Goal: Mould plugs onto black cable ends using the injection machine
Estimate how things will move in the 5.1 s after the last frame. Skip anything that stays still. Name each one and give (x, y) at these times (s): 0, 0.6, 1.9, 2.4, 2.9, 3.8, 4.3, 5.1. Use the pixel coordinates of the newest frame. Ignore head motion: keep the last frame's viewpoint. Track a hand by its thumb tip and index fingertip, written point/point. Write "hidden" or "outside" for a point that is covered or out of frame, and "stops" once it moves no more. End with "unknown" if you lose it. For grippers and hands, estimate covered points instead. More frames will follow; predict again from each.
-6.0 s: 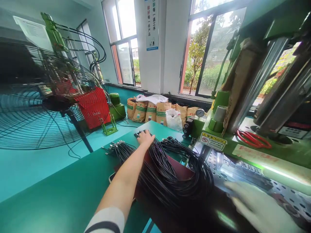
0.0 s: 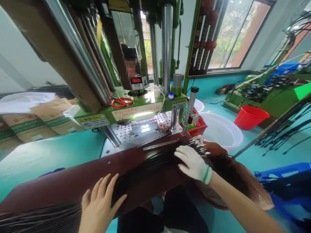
metal connector holder bar: (155, 140) (155, 140) (155, 140) (155, 140) (155, 140) (155, 140) (152, 141) (165, 151)
small bunch of black cables with metal connectors: hidden hidden (173, 178) (171, 180) (201, 157) (188, 174) (142, 167) (157, 175)
left hand: (122, 192)/(117, 176) (115, 178)/(115, 169) (154, 201)/(156, 201) (170, 184)/(175, 189) (201, 150)/(202, 158) (192, 163)/(193, 173) (146, 155)/(148, 161) (165, 164)/(161, 170)
right hand: (182, 163)/(175, 153) (175, 164)/(172, 155) (180, 153)/(172, 153) (171, 166)/(164, 163) unknown

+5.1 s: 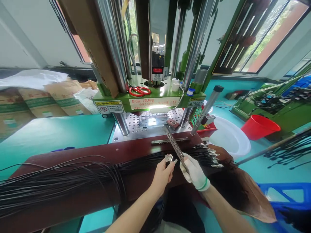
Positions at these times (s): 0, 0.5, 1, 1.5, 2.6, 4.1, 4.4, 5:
metal connector holder bar: (176, 148) (174, 147) (172, 147) (174, 145) (173, 147) (169, 153) (172, 148) (169, 152)
small bunch of black cables with metal connectors: (166, 170) (172, 173) (171, 173) (170, 172) (169, 171) (166, 177) stops
left hand: (175, 160)/(170, 165) (182, 164)/(175, 168) (180, 163)/(176, 167) (178, 158)/(172, 164) (174, 153)/(170, 159) (169, 155)/(165, 160) (158, 149)/(157, 155) (164, 154)/(161, 158)
right hand: (184, 157)/(179, 157) (185, 159)/(179, 152) (183, 161)/(179, 153) (185, 159)/(180, 152) (184, 159)/(180, 152) (183, 163)/(177, 156) (185, 159)/(180, 153) (183, 163)/(177, 155)

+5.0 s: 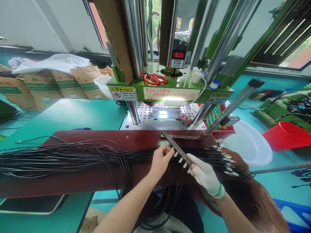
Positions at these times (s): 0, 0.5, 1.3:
metal connector holder bar: (179, 150) (180, 151) (186, 145)
small bunch of black cables with metal connectors: (173, 175) (176, 175) (182, 169)
left hand: (173, 151)/(170, 154) (167, 146)/(163, 156) (174, 145)/(172, 154)
right hand: (193, 164)/(187, 155) (194, 164)/(188, 155) (204, 158)/(190, 145)

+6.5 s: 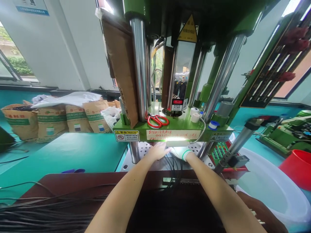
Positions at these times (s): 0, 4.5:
small bunch of black cables with metal connectors: (174, 170) (178, 179)
left hand: (170, 149)/(167, 144) outside
right hand: (170, 147)/(169, 145) outside

